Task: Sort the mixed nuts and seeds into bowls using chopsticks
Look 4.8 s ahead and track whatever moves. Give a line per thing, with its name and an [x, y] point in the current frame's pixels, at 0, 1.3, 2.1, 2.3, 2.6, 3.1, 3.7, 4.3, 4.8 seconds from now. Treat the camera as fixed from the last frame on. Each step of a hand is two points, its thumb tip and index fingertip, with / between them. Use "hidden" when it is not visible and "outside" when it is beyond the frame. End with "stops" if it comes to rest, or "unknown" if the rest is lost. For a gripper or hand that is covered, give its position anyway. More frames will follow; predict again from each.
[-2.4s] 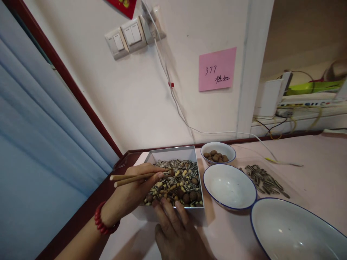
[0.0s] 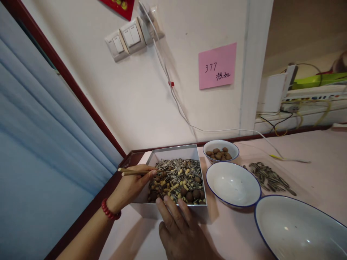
pair of wooden chopsticks: [138, 172] [137, 162] [137, 174] [137, 174] [135, 174] [135, 176] [135, 175] [148, 148] [185, 137]
left hand: [157, 171]/[159, 170] [164, 159]/[167, 156] [153, 174]/[156, 174] [153, 175]/[156, 174] [151, 173]/[154, 174] [152, 175]/[156, 174] [153, 174]/[156, 175] [176, 149]/[178, 150] [208, 139]/[207, 138]
right hand: [163, 228]/[163, 223] [160, 229]/[163, 223] [162, 229]/[163, 224] [162, 230]/[163, 224] [163, 229]/[163, 224] [163, 228]/[162, 223] [162, 227]/[163, 223] [160, 224]/[160, 216] [158, 226]/[157, 206]

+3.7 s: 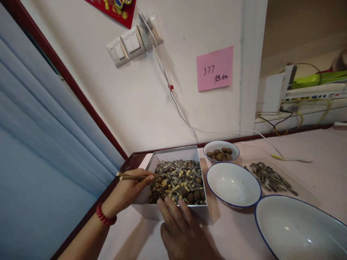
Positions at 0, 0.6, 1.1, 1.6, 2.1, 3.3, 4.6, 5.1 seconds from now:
pair of wooden chopsticks: [137, 177] [149, 151] [184, 139] [147, 162] [154, 163] [185, 135] [174, 173] [178, 176]
left hand: [154, 175]/[157, 176] [175, 150]/[178, 152] [207, 140]/[206, 139] [163, 164]/[166, 163] [168, 163]/[170, 165] [207, 135]/[207, 135] [191, 178]/[194, 175] [195, 181]/[196, 179]
right hand: [163, 228]/[164, 224] [161, 225]/[162, 217] [160, 226]/[159, 207] [162, 229]/[164, 223] [162, 227]/[165, 226] [161, 225]/[162, 216] [161, 233]/[163, 226] [161, 234]/[163, 228]

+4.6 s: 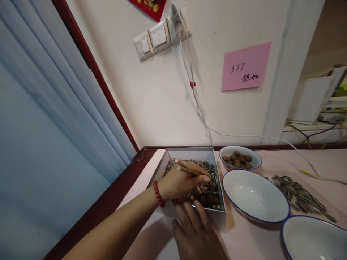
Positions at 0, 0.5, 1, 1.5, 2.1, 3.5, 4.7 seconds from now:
pair of wooden chopsticks: [191, 170] [194, 175] [184, 171] [194, 149] [183, 151] [198, 167] [196, 168]
round brown nut: [213, 186] [209, 183] [205, 180] [229, 152] hidden hidden hidden
left hand: [210, 179]/[212, 176] [213, 183]/[214, 181] [202, 175]/[206, 174] [223, 152]/[226, 149] [208, 155]/[209, 153] [210, 175]/[210, 177] [210, 177]/[210, 178]

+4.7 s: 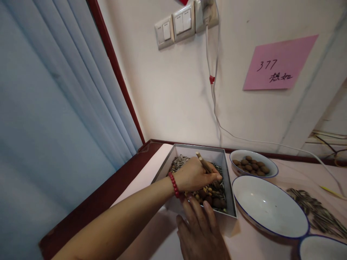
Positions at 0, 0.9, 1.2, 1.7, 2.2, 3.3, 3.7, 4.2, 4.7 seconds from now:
pair of wooden chopsticks: [206, 166] [203, 166] [201, 164] [202, 165] [209, 169] [206, 169] [203, 166] [195, 146] [219, 141]
left hand: [221, 177]/[221, 179] [221, 177]/[221, 179] [222, 176]/[223, 176] [223, 177]/[225, 177] [225, 180]/[225, 179] [223, 180]/[224, 179] [220, 176]/[222, 176] [223, 152]/[221, 152] [255, 147]/[253, 146]
right hand: [181, 224]/[178, 218] [180, 224]/[179, 218] [180, 223]/[179, 218] [181, 224]/[178, 218] [181, 225]/[178, 218] [181, 225]/[177, 217] [180, 223]/[178, 218] [179, 216]/[177, 215] [179, 214]/[180, 215]

